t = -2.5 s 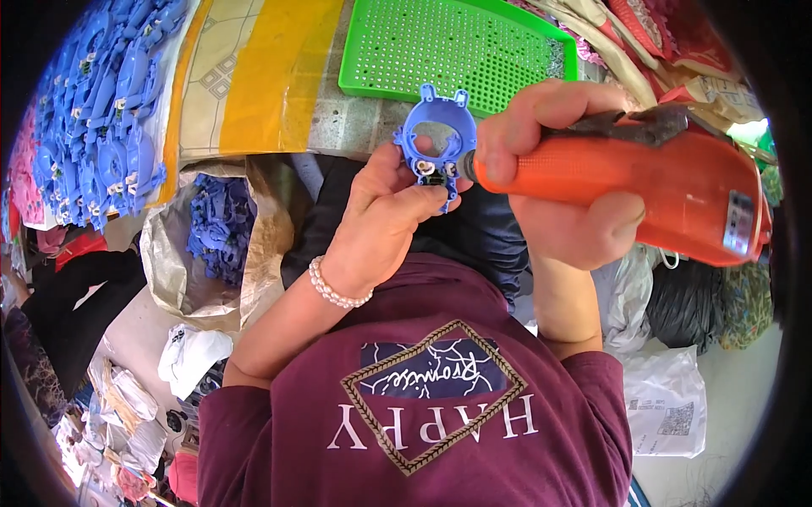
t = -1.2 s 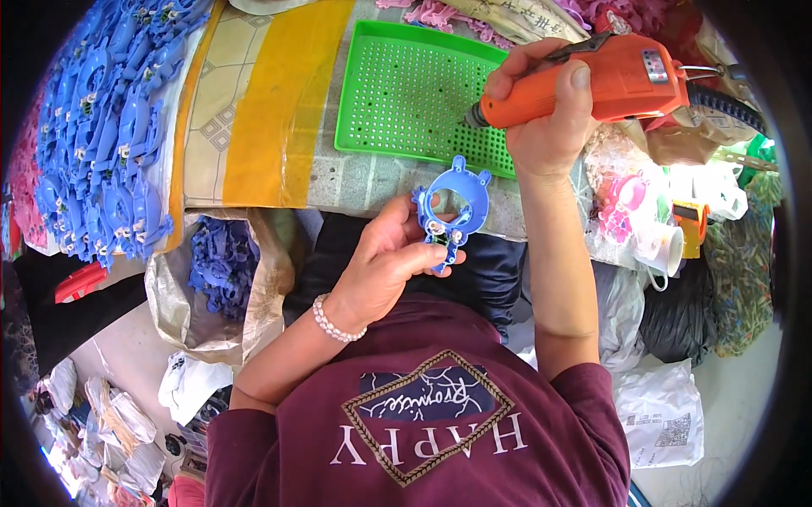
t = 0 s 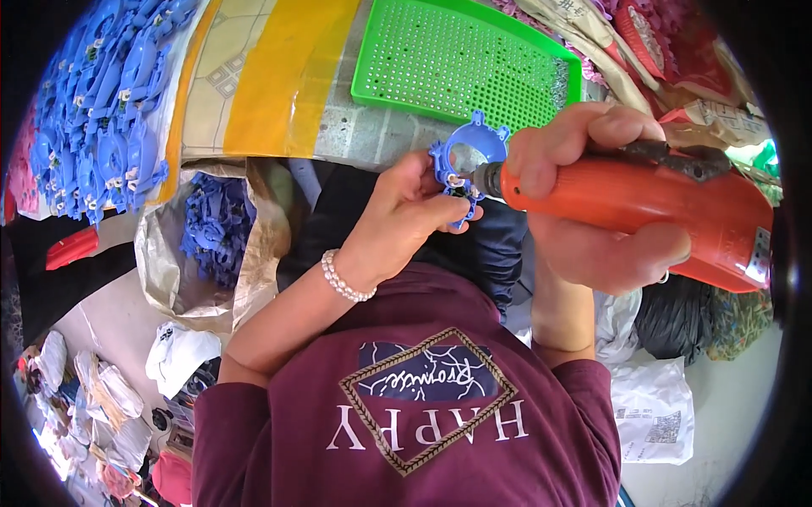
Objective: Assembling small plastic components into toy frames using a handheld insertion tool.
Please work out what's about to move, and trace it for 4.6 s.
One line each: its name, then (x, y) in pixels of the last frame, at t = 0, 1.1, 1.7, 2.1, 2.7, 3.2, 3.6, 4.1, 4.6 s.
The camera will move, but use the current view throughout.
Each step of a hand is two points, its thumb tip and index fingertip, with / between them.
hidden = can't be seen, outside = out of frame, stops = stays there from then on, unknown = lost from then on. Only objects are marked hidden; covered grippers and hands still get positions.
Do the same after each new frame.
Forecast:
orange electric screwdriver: (634, 207) (608, 209) (640, 186) (622, 161) (614, 162) (607, 157) (616, 167) (616, 165) (618, 159)
blue plastic toy frame: (469, 162) (458, 164) (236, 200) hidden hidden hidden hidden hidden hidden
blue plastic toy frame: hidden hidden hidden hidden hidden hidden hidden (101, 30) (162, 14)
left hand: (464, 201)/(464, 166) (461, 205)/(456, 171) (235, 235)/(230, 198) (204, 228)/(195, 226) (172, 192)/(168, 189) (92, 177)/(88, 177) unknown
right hand: (695, 297)/(616, 111) (660, 285)/(574, 111) (673, 226)/(619, 101) (637, 194)/(598, 93) (608, 184)/(597, 106) (611, 178)/(592, 95) (612, 190)/(601, 112) (616, 184)/(592, 110) (611, 181)/(591, 101)

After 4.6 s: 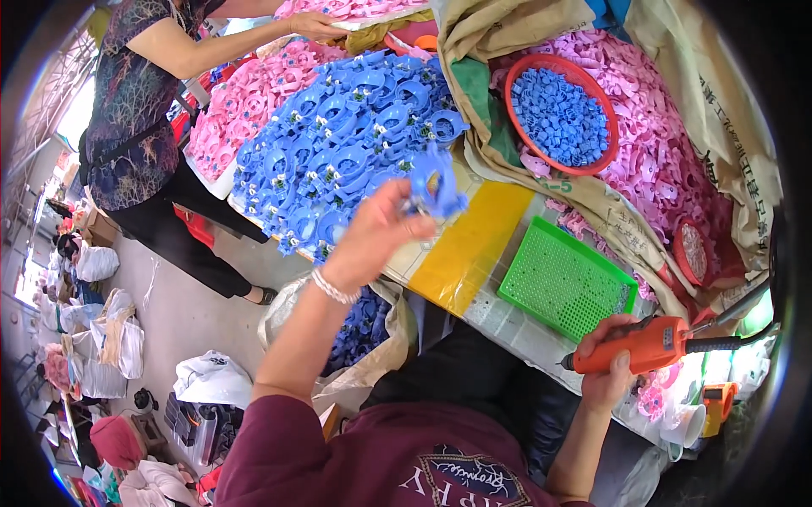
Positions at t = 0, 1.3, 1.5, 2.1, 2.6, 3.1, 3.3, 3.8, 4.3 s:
orange electric screwdriver: (631, 347) (638, 288) (635, 289) (634, 290) (633, 287) (650, 335) (636, 357) (629, 356) (627, 355)
blue plastic toy frame: (434, 185) (522, 339) (524, 337) (525, 339) (530, 327) (534, 314) (535, 317) (535, 323) (534, 326)
left hand: (431, 222)/(430, 191) (517, 366)/(524, 341) (522, 367)/(521, 342) (523, 370)/(524, 336) (528, 359)/(527, 325) (534, 346)/(529, 311) (535, 348)/(531, 315) (535, 353)/(532, 321) (534, 356)/(532, 325)
right hand: (620, 358)/(625, 314) (628, 278)/(615, 271) (625, 278)/(614, 271) (625, 279)/(614, 266) (623, 278)/(613, 264) (687, 364)/(656, 292) (676, 377)/(644, 297) (647, 369)/(618, 300) (638, 365)/(610, 297)

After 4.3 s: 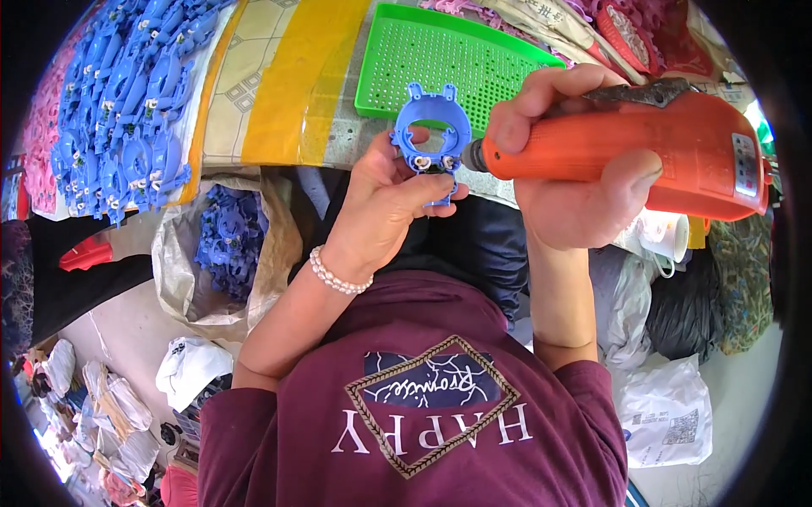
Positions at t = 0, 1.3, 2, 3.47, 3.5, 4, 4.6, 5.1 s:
orange electric screwdriver: (622, 152) (584, 49) (582, 49) (574, 45) (574, 45) (634, 83) (601, 168) (584, 177)
blue plastic toy frame: (431, 136) (440, 169) (446, 166) (451, 162) stops
left hand: (449, 177)/(430, 136) (446, 207)/(433, 169) (456, 205)/(442, 167) (456, 198)/(441, 165) (456, 199)/(441, 165) (458, 195)/(445, 166) stops
right hand: (655, 174)/(547, 55) (560, 28)/(541, 25) (567, 28)/(544, 23) (557, 25)/(534, 23) (557, 25)/(533, 23) (682, 96)/(612, 30) (643, 202)/(531, 88) (597, 209)/(502, 94)

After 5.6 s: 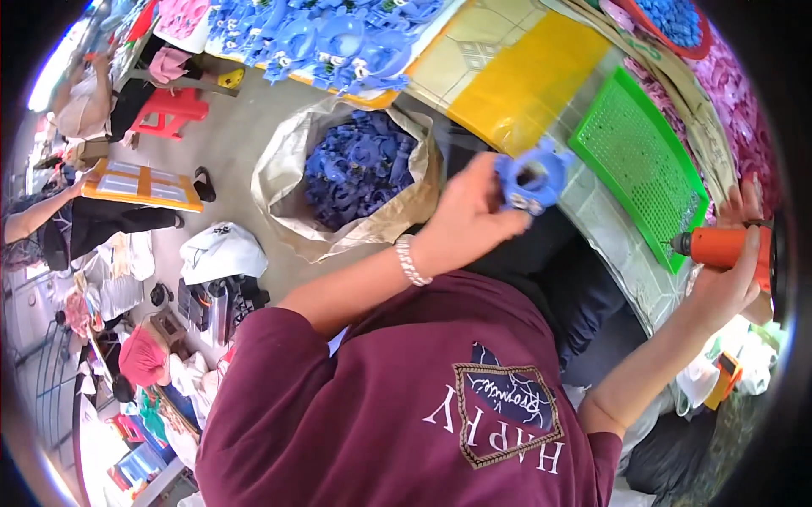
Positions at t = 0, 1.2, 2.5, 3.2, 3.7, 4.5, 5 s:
orange electric screwdriver: (730, 248) (732, 222) (732, 229) (730, 229) (725, 229) (722, 235) (743, 227)
blue plastic toy frame: hidden hidden hidden (371, 201) (353, 177) (450, 151) (635, 140)
left hand: (525, 220)/(521, 174) (397, 96)/(403, 90) (351, 188)/(348, 190) (355, 200)/(354, 198) (354, 202)/(343, 200) (442, 193)/(422, 180) (606, 194)/(599, 170)
right hand: (757, 228)/(750, 197) (735, 196)/(733, 180) (755, 216)/(743, 195) (751, 215)/(740, 195) (746, 213)/(735, 193) (741, 219)/(737, 200) (727, 199)/(738, 182)

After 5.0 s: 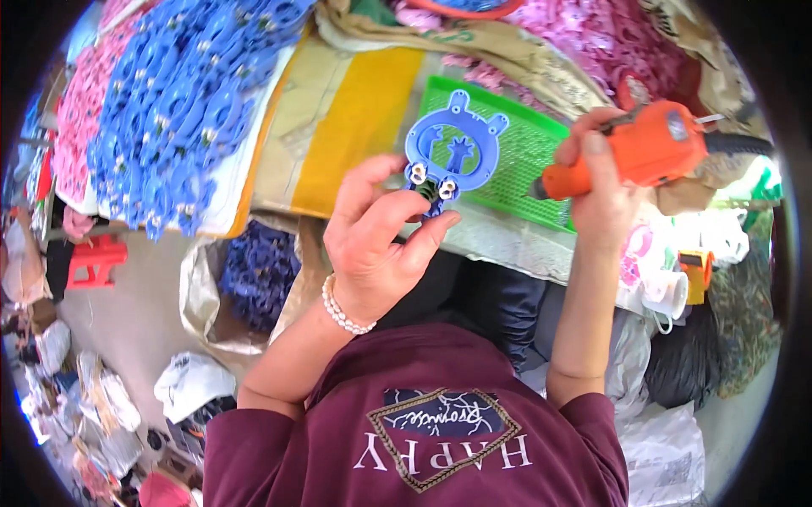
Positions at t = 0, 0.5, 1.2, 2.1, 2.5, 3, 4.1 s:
orange electric screwdriver: (622, 152) (618, 146) (611, 152) (602, 166) (611, 171) (608, 178) (607, 197)
blue plastic toy frame: (452, 152) (529, 139) (520, 163) (521, 175) (499, 146) (257, 131) (58, 383)
left hand: (448, 219)/(423, 206) (513, 196)/(511, 188) (527, 211)/(480, 123) (529, 217)/(513, 151) (513, 185)/(484, 118) (339, 186)/(200, 90) (168, 440)/(27, 333)
right hand: (587, 138)/(595, 110) (555, 143)/(580, 120) (552, 153)/(571, 132) (549, 161)/(573, 145) (558, 159)/(579, 141) (580, 173)/(583, 140) (584, 188)/(582, 158)

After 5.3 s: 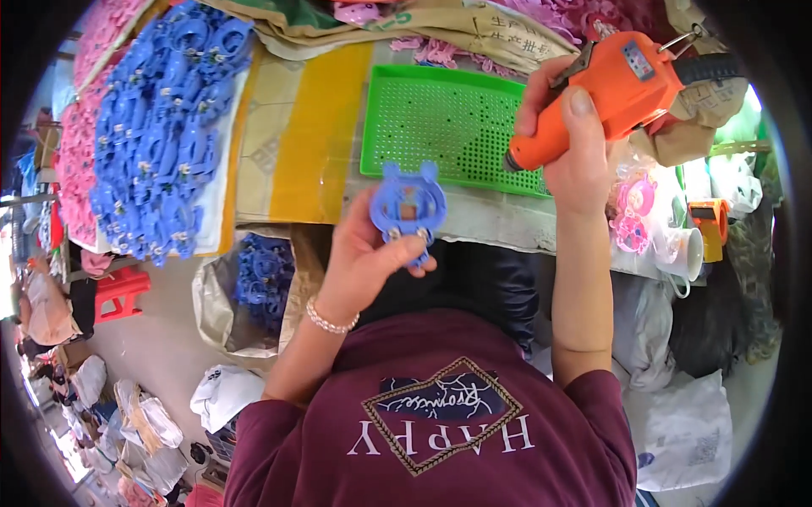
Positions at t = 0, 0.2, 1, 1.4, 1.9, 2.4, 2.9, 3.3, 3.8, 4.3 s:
orange electric screwdriver: (596, 101) (570, 83) (561, 82) (581, 98) (560, 219) (538, 214) (577, 202) (549, 80) (545, 84) (554, 89)
blue plastic toy frame: (409, 210) (441, 224) (448, 213) (445, 207) (426, 187) (427, 190) (430, 193) (445, 216) (445, 211) (443, 206)
left hand: (420, 240)/(405, 190) (450, 249)/(441, 212) (456, 246)/(443, 199) (454, 241)/(440, 199) (442, 222)/(423, 185) (443, 226)/(424, 187) (444, 226)/(426, 190) (449, 243)/(439, 208) (451, 238)/(440, 205) (450, 235)/(438, 203)
right hand: (564, 90)/(549, 69) (540, 67)/(523, 58) (549, 64)/(520, 53) (604, 72)/(556, 45) (679, 373)/(583, 126) (635, 339)/(532, 140) (667, 218)/(571, 72) (543, 57)/(513, 46) (536, 62)/(511, 50) (552, 66)/(523, 48)

